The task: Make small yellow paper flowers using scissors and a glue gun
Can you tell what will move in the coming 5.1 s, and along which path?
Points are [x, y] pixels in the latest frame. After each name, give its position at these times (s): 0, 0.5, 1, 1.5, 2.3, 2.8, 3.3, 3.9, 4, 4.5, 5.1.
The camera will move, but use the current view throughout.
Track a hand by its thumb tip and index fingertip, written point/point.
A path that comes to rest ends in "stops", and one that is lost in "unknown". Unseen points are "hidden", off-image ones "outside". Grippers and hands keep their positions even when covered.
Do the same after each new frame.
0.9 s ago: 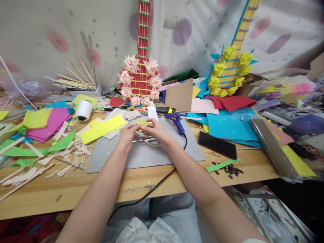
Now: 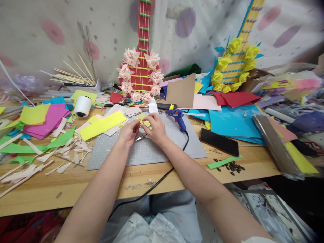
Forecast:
left hand: [141, 119]/[139, 121] [143, 120]/[141, 122] [143, 123]/[142, 123] [141, 122]/[141, 122] [148, 123]/[146, 123] stops
right hand: [142, 124]/[142, 120] [145, 123]/[143, 123] [144, 123]/[145, 121] [143, 124]/[147, 123] [145, 125]/[148, 126] [147, 126]/[149, 120] [148, 126]/[150, 126] [148, 124]/[154, 120] [149, 123]/[156, 119] [146, 124]/[152, 119] [147, 124]/[153, 119]

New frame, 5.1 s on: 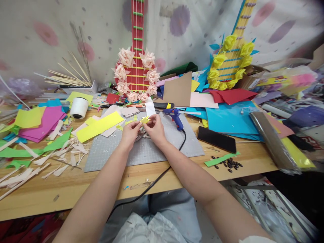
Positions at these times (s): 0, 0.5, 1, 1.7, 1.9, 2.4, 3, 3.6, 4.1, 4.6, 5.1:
left hand: [145, 122]/[143, 122] [144, 121]/[141, 123] [143, 123]/[139, 125] [145, 122]/[143, 122] [145, 121]/[143, 122] [145, 122]/[142, 122] [144, 124]/[137, 126] [144, 124]/[138, 125] [143, 123]/[142, 123] stops

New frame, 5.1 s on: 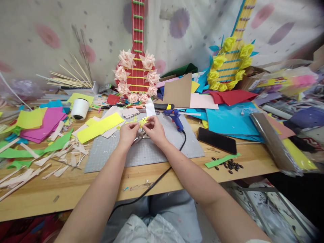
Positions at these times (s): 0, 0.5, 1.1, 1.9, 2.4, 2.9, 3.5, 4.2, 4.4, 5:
white-handled scissors: [142, 136] [142, 136] [142, 136] [142, 136] [141, 136] [142, 136] [154, 126] [147, 130] [146, 130] [150, 132]
thin stick with yellow paper tip: [142, 124] [142, 123] [141, 123] [142, 123] [129, 122] [117, 123] [133, 122] [135, 125] [135, 125] [129, 124]
left hand: [141, 124]/[141, 124] [142, 123]/[140, 124] [141, 122]/[140, 123] [143, 125]/[141, 125] [131, 119]/[129, 122] [116, 116]/[114, 117] [132, 119]/[131, 121] [134, 121]/[133, 123] [134, 121]/[133, 123] [129, 118]/[128, 122]
right hand: [143, 126]/[147, 121] [144, 125]/[147, 121] [141, 126]/[146, 121] [142, 124]/[149, 120] [149, 133]/[145, 131] [150, 134]/[147, 134] [152, 134]/[157, 128] [141, 135]/[150, 136] [142, 135]/[151, 135] [150, 138]/[157, 135]

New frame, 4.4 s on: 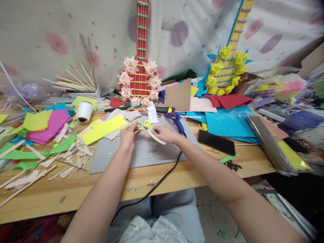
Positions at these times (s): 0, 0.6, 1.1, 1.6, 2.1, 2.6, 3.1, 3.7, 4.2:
white-handled scissors: [150, 132] [153, 134] [153, 139] stops
blue glue gun: [175, 118] [175, 118] [175, 118] [176, 117] [165, 125] [163, 126] [163, 126] [163, 126] [167, 123]
left hand: [137, 124]/[136, 125] [133, 121]/[132, 124] [138, 120]/[136, 123] [142, 124]/[141, 126] [143, 127]/[141, 128] stops
right hand: [145, 137]/[153, 137] [153, 140]/[160, 137] [165, 134]/[169, 136] [172, 119]/[175, 121] [161, 130]/[162, 133] [160, 132]/[159, 128] [160, 132]/[158, 128] [160, 132]/[158, 128] [162, 129]/[161, 127]

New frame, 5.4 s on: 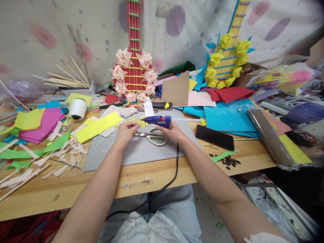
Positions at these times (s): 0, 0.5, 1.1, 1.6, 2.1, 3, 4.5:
blue glue gun: [160, 120] [175, 114] stops
left hand: [141, 125]/[139, 125] [136, 121]/[135, 121] [136, 120]/[134, 121] [136, 120]/[135, 121] [138, 121]/[137, 121] [138, 120]/[137, 118] [136, 119]/[138, 125]
right hand: [156, 127]/[155, 125] [171, 118]/[174, 118] [151, 126]/[155, 120] [134, 123]/[139, 115] [139, 123]/[141, 115] [136, 123]/[146, 118] [135, 122]/[139, 120]

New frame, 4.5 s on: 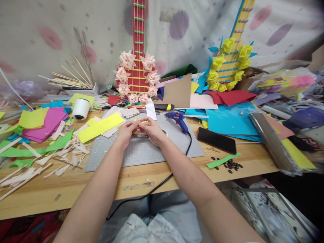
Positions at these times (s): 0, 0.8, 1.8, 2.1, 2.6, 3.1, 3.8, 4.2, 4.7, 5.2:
white-handled scissors: [144, 135] [144, 135] [144, 135] [144, 135] [144, 135] [156, 130] [151, 128] [151, 129] [151, 129] [152, 127]
thin stick with yellow paper tip: [139, 123] [139, 123] [136, 123] [133, 124] [136, 125] [128, 124] [132, 124] stops
left hand: [139, 120]/[140, 126] [140, 120]/[142, 125] [137, 119]/[136, 120] [133, 119]/[131, 119] [135, 119]/[134, 121] [125, 117]/[124, 120] [130, 117]/[129, 118] stops
right hand: [138, 123]/[141, 122] [139, 122]/[142, 121] [143, 121]/[146, 124] [153, 136]/[151, 131] [155, 129]/[155, 132] [163, 137]/[159, 132] [152, 133]/[158, 132] [151, 134]/[157, 132] [151, 134]/[157, 132] [152, 132]/[157, 130]

